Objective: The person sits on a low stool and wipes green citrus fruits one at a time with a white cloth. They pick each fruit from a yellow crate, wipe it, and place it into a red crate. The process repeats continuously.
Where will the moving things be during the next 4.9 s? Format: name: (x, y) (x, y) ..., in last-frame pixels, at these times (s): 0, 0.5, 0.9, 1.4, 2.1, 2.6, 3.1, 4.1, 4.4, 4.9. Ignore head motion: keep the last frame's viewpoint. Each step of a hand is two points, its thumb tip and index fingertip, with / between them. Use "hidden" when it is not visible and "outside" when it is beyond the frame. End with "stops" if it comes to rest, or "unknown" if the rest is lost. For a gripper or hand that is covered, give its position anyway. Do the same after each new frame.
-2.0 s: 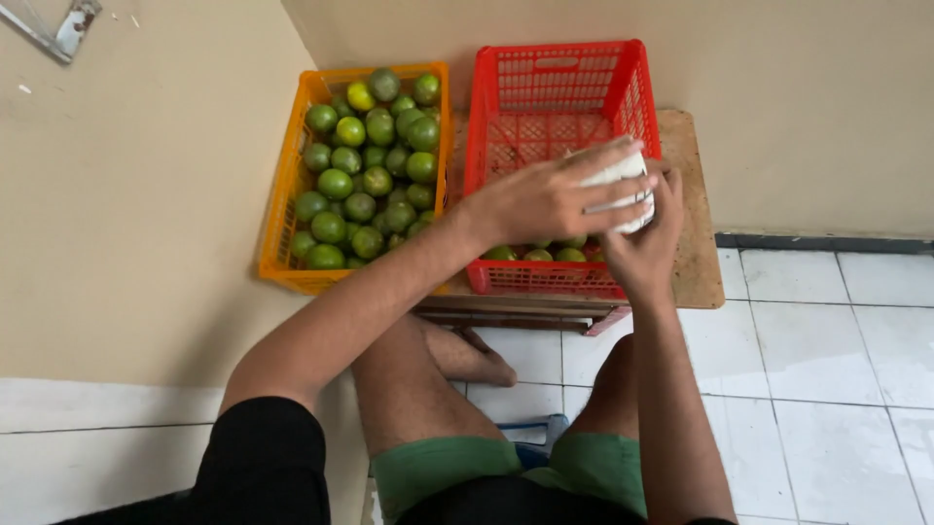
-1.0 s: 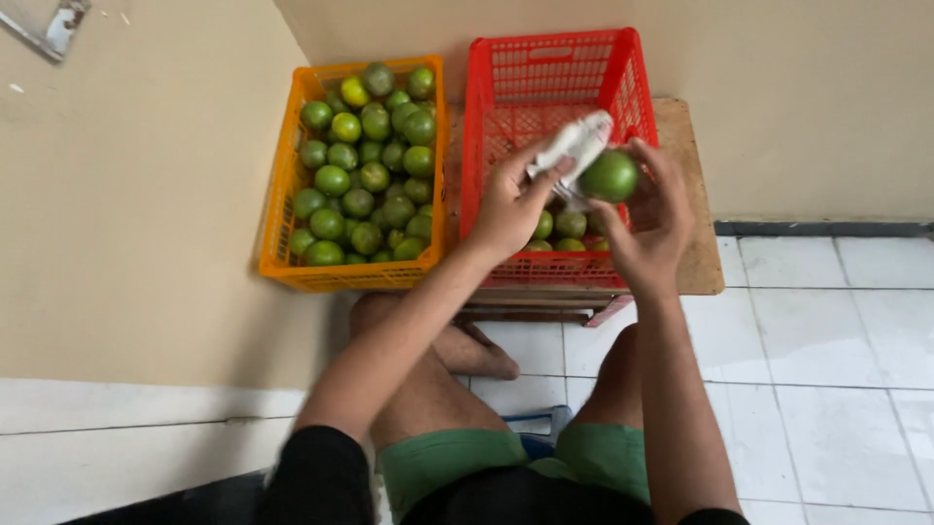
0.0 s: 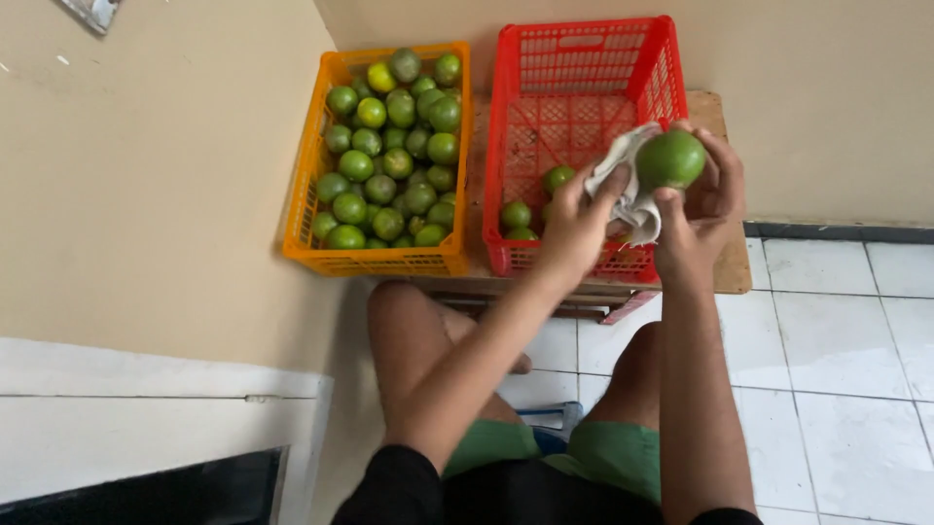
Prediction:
white cloth with printed lettering: (625, 181) (628, 137) (634, 169) (620, 168) (624, 153) (610, 160) (601, 164) (588, 168) (595, 207) (581, 163)
green citrus fruit: (670, 160) (639, 165) hidden hidden hidden (609, 179) (638, 165) (618, 166) (606, 178) (612, 174)
left hand: (636, 160)/(621, 153) (615, 157)/(633, 117) (626, 187)/(672, 164) (622, 187)/(657, 170) (615, 175)/(648, 149) (581, 165)/(627, 150) (599, 189)/(605, 142) (590, 174)/(591, 139) (598, 188)/(612, 160) (571, 187)/(599, 155)
right hand: (654, 191)/(702, 132) (611, 186)/(672, 138) (617, 175)/(656, 137) (611, 179)/(642, 143) (605, 190)/(661, 142) (592, 196)/(640, 155) (618, 185)/(663, 136) (629, 181)/(637, 138) (611, 193)/(616, 143) (595, 189)/(622, 146)

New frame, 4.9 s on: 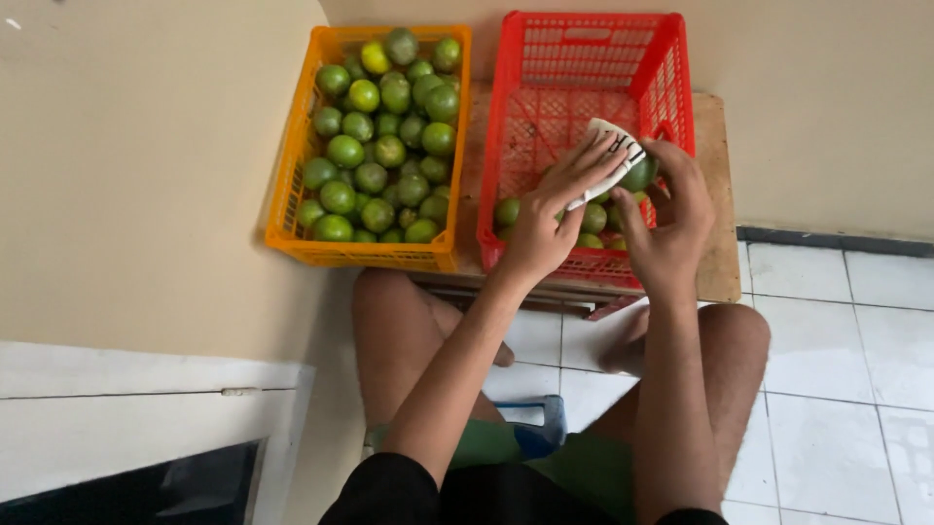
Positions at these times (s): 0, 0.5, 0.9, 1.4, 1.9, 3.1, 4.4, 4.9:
white cloth with printed lettering: (607, 157) (584, 173) (609, 155) (454, 117) (421, 143) (411, 153) (398, 168) (403, 164)
green citrus fruit: (636, 171) (626, 171) (627, 183) (647, 167) (596, 142) (512, 173) hidden (522, 176)
green citrus fruit: (441, 102) (441, 102) (441, 102) (441, 102) (441, 102) (441, 102) (442, 108) (589, 11)
left hand: (592, 182)/(630, 150) (584, 179)/(588, 137) (595, 192)/(627, 176) (444, 153)/(481, 115) (403, 169)/(430, 134) (396, 178)/(425, 146) (383, 191)/(403, 154) (389, 187)/(406, 149)
right hand: (616, 186)/(650, 142) (626, 195)/(647, 142) (600, 195)/(633, 152) (644, 185)/(674, 148) (577, 156)/(600, 109) (492, 163)/(505, 147) (435, 126)/(433, 83) outside

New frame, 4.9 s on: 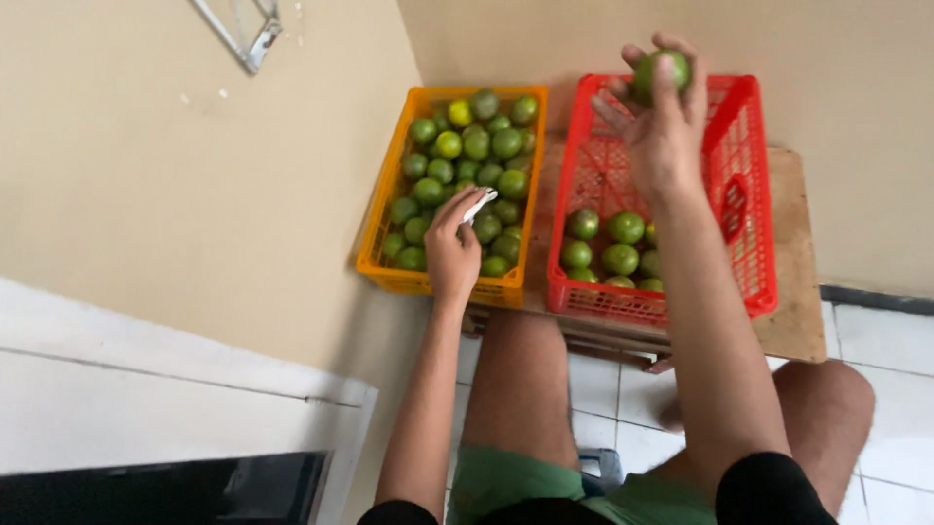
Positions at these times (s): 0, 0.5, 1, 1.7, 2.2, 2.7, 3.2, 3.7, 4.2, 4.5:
white cloth with printed lettering: (479, 204) (489, 202) (495, 198) (496, 197) (591, 179) (694, 171) (707, 169) (702, 172) (691, 198) (684, 192)
green citrus fruit: (661, 77) (670, 200) (684, 191) (669, 196) (643, 226) (673, 199) (666, 203) (645, 200) stops
left hand: (465, 224)/(483, 191) (472, 220)/(496, 188) (477, 215)/(502, 187) (480, 214)/(504, 187) (575, 181)/(575, 141) (655, 221)/(671, 160) (680, 224)/(666, 179) (667, 209)/(650, 178) (666, 212)/(638, 171) (654, 221)/(651, 173)
right hand: (660, 64)/(658, 46) (663, 208)/(684, 164) (665, 206)/(692, 175) (653, 210)/(686, 171) (640, 248)/(639, 208) (657, 208)/(680, 188) (690, 192)/(688, 182) (689, 198)/(685, 185) (675, 218)/(691, 178) (665, 211)/(669, 165)

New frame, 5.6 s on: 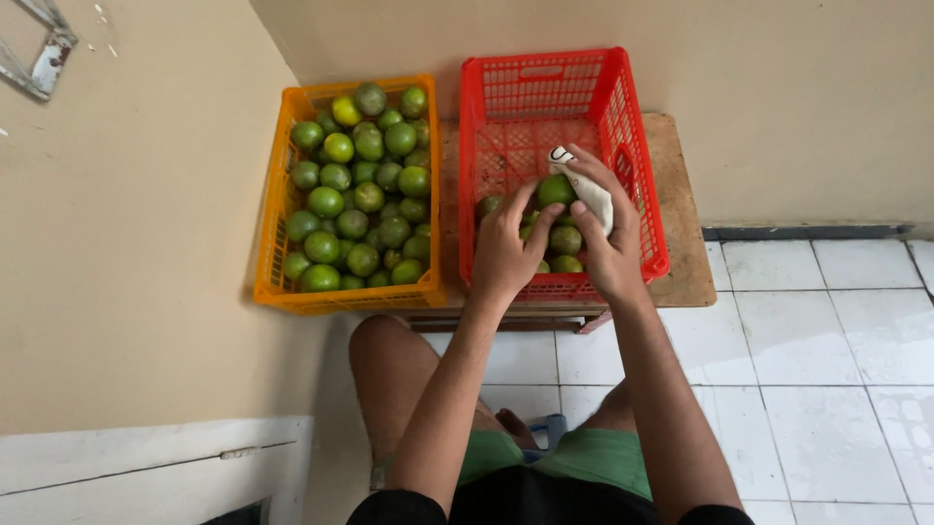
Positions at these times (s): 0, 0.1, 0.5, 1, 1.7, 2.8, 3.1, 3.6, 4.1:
white cloth with printed lettering: (587, 190) (588, 187) (584, 191) (593, 184) (589, 184) (582, 199) (608, 252) (615, 297) (605, 308)
green citrus fruit: (555, 194) (556, 193) (556, 199) (564, 189) (551, 190) (550, 191) (573, 242) (578, 278) (568, 292)
left hand: (561, 206)/(547, 169) (561, 205)/(546, 173) (546, 195)/(542, 192) (562, 206)/(544, 164) (564, 208)/(541, 164) (550, 214)/(540, 162) (578, 264)/(573, 203) (575, 306)/(581, 245) (571, 318)/(575, 263)
right hand: (572, 199)/(564, 161) (576, 200)/(568, 160) (549, 219)/(568, 160) (569, 201)/(583, 148) (589, 189)/(583, 149) (558, 213)/(565, 167) (589, 297)/(593, 224) (603, 356)/(588, 288) (586, 351)/(574, 298)

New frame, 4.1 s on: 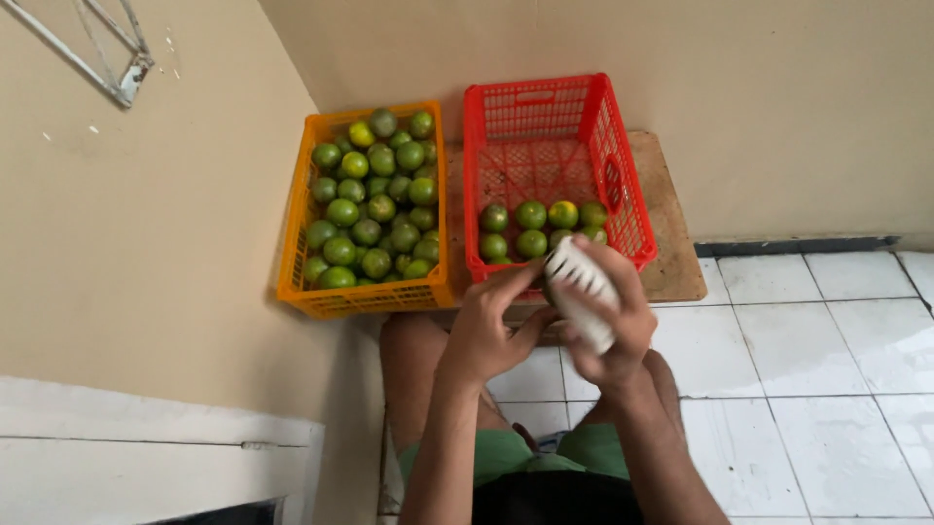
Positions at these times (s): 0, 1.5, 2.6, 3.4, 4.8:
white cloth with printed lettering: (582, 292) (593, 284) (591, 279) (605, 285) (570, 239)
green citrus fruit: (552, 284) (559, 287) (559, 270) (571, 283) (539, 257)
left hand: (556, 309)/(556, 257) (557, 306)/(555, 255) (558, 291)/(551, 241) (577, 307)/(565, 253) (547, 278)/(522, 231)
right hand: (567, 330)/(556, 286) (591, 320)/(575, 272) (572, 311)/(588, 248) (637, 325)/(600, 262) (548, 264)/(585, 181)

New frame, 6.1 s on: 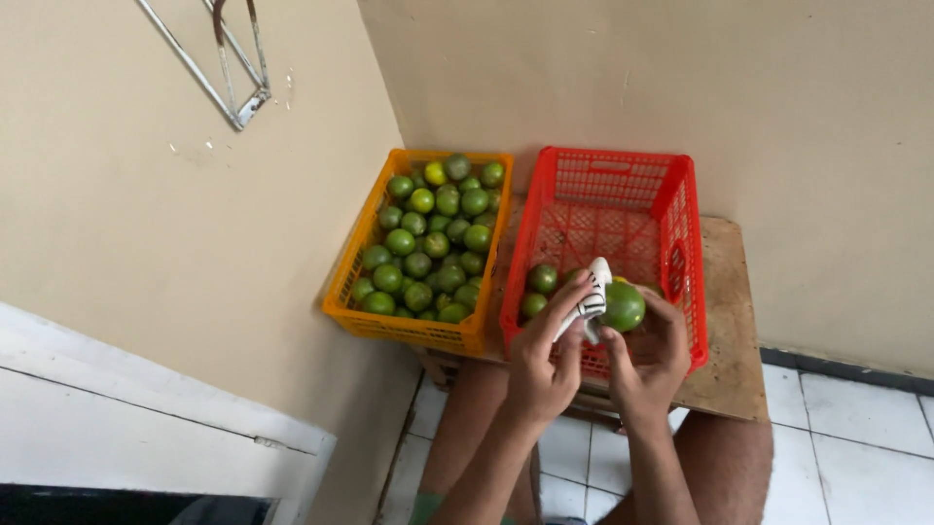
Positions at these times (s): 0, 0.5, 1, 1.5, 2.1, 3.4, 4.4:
white cloth with printed lettering: (587, 299) (586, 302) (605, 304) (598, 310) (579, 308) (608, 287) (631, 316)
green citrus fruit: (620, 306) (630, 300) hidden hidden (609, 316) (598, 298) (602, 318)
left hand: (581, 317)/(592, 282) (606, 341)/(580, 288) (574, 313)/(607, 292) (570, 320)/(609, 309) (597, 336)/(598, 321) (577, 308)/(549, 253) (604, 338)/(604, 289)
right hand: (609, 327)/(646, 294) (633, 317)/(649, 293) (591, 322)/(618, 288) (591, 323)/(610, 290) (604, 344)/(626, 292) (585, 322)/(624, 283) (632, 353)/(615, 297)

